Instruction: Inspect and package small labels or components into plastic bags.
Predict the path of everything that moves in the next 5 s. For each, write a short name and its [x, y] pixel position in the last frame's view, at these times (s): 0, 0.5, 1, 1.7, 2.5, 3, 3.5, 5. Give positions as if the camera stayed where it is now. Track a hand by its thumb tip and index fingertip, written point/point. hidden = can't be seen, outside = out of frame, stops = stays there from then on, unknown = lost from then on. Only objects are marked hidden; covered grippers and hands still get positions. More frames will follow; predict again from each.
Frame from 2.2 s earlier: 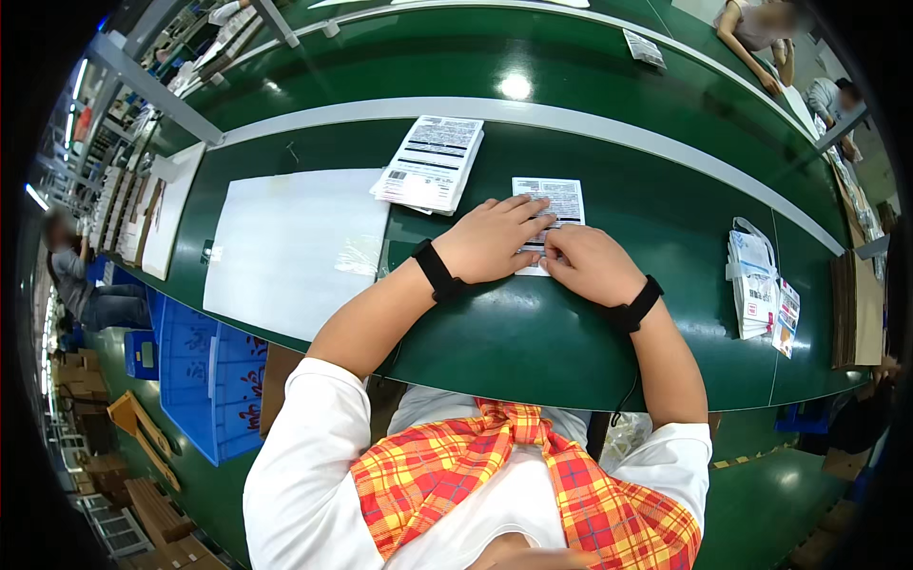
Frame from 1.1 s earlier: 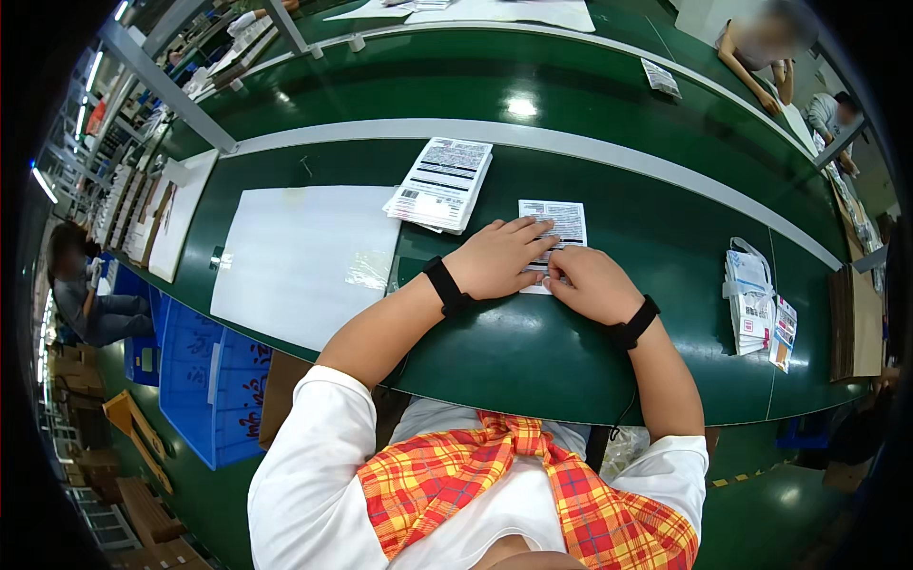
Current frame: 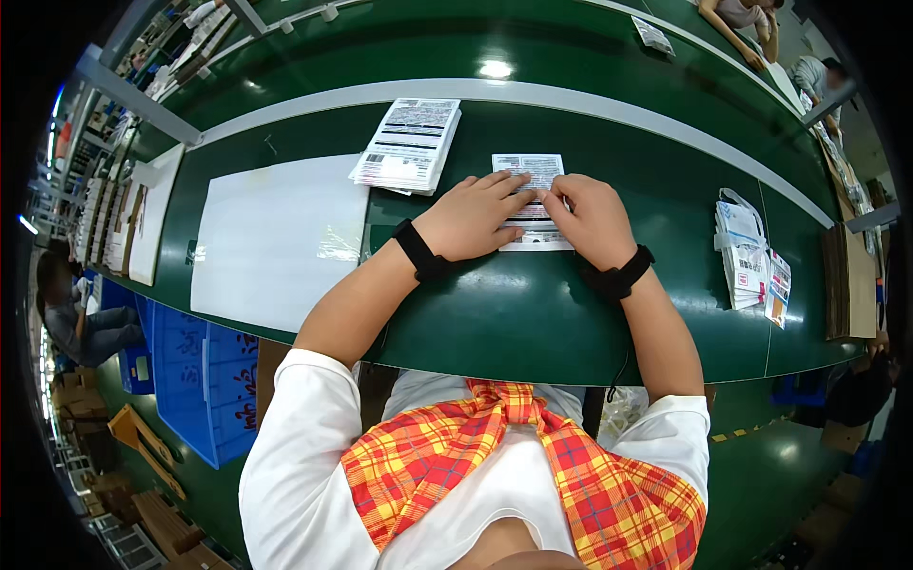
right hand: [545, 196]/[556, 204] [574, 173]/[589, 188] [659, 154]/[669, 175] [654, 151]/[666, 177] [643, 150]/[657, 180] [583, 194]/[584, 187] [576, 211]/[572, 191] [572, 210]/[572, 190]

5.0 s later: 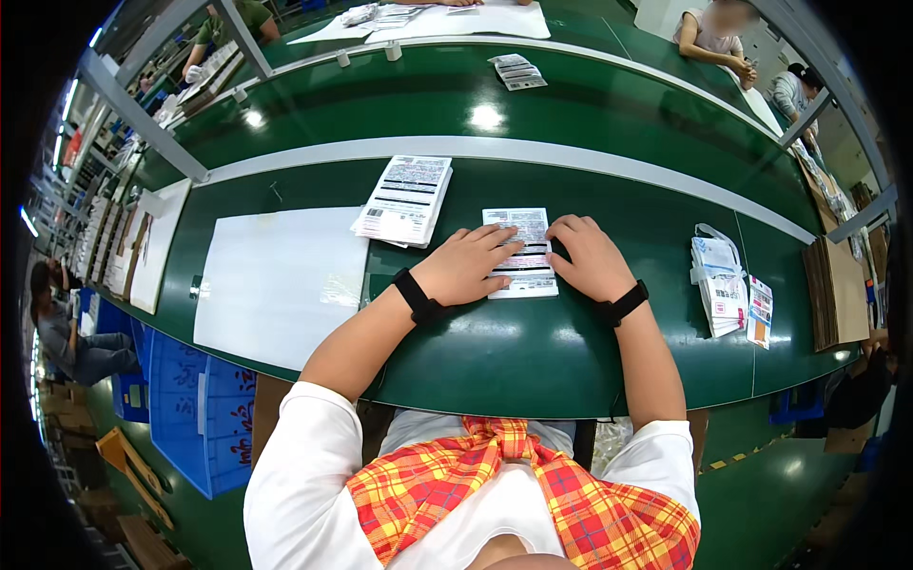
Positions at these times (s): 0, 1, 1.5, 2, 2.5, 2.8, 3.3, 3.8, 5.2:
right hand: [552, 256]/[552, 237] [553, 257]/[552, 240] [544, 267]/[542, 250] [539, 279]/[541, 263] [532, 287]/[539, 272] [530, 284]/[538, 274] [530, 287]/[538, 276] [529, 282]/[538, 273] [541, 273]/[554, 267]

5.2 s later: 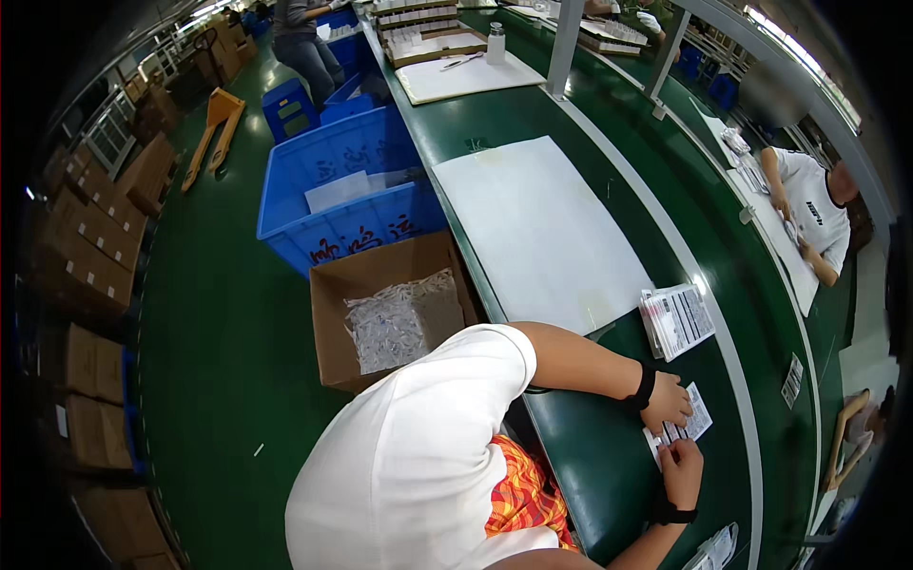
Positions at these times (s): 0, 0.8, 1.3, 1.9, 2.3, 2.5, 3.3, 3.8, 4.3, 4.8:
right hand: [662, 450]/[669, 456] [671, 440]/[676, 447] [754, 476]/[737, 493] [765, 462]/[747, 480] [764, 468]/[745, 482] [766, 467]/[746, 482] [761, 455]/[746, 474] [749, 451]/[738, 472] [744, 446]/[733, 468] [739, 445]/[730, 466]

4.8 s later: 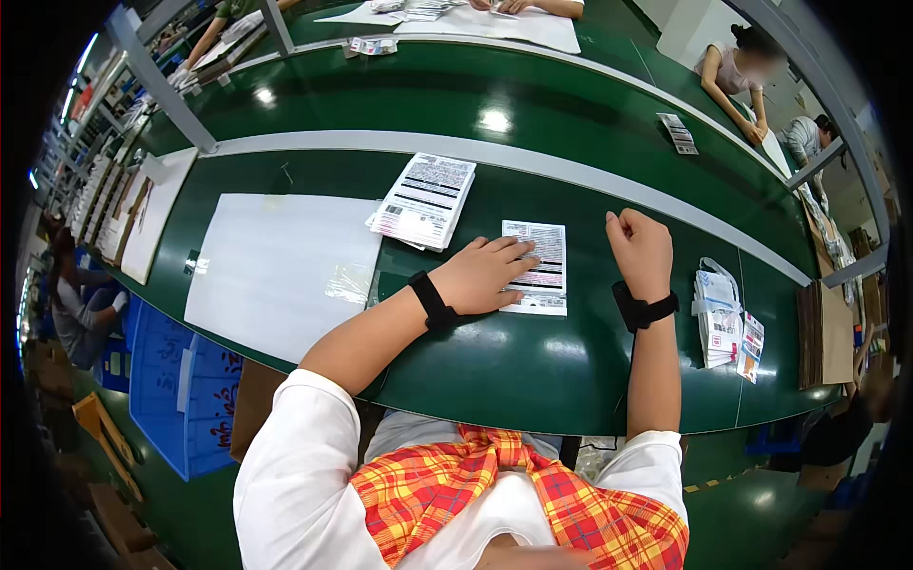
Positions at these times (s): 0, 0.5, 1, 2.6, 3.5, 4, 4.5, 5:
right hand: [611, 214]/[626, 236] [529, 305]/[530, 287] [529, 309]/[528, 291] [533, 312]/[529, 293] [529, 309]/[527, 292] [533, 304]/[528, 285] [531, 305]/[526, 290] [536, 304]/[536, 289]

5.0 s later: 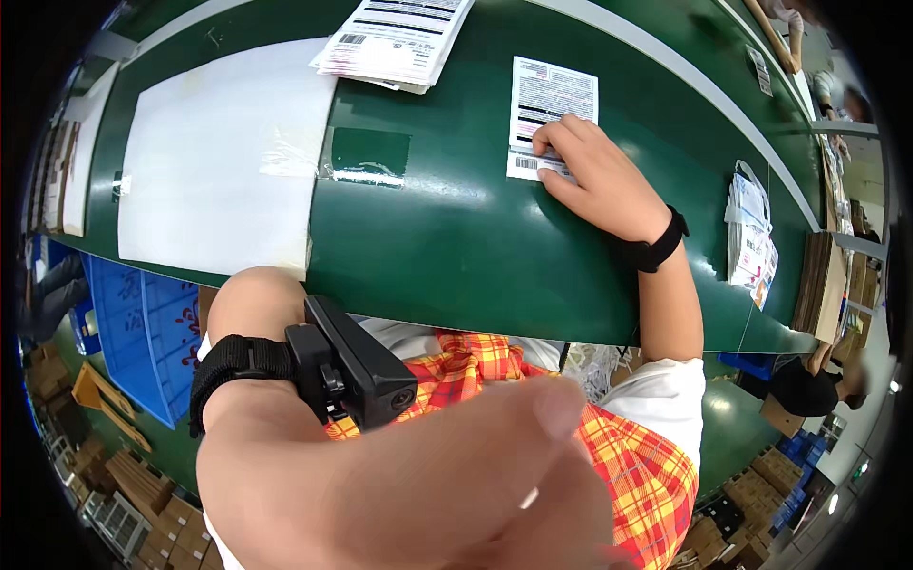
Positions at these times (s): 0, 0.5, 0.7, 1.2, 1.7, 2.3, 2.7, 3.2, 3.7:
left hand: [561, 441]/[600, 444] [590, 259]/[579, 246] [512, 139]/[532, 118] [514, 136]/[531, 98] [514, 159]/[536, 113] [521, 162]/[541, 110] [521, 162]/[541, 109] [515, 160]/[535, 108] [518, 157]/[559, 108]
right hand: [549, 172]/[548, 152] [551, 176]/[548, 154] [545, 163]/[539, 139] [532, 173]/[533, 152] [556, 174]/[568, 160] [553, 172]/[566, 156] [553, 171]/[567, 154] [546, 168]/[562, 155] [543, 160]/[554, 150]

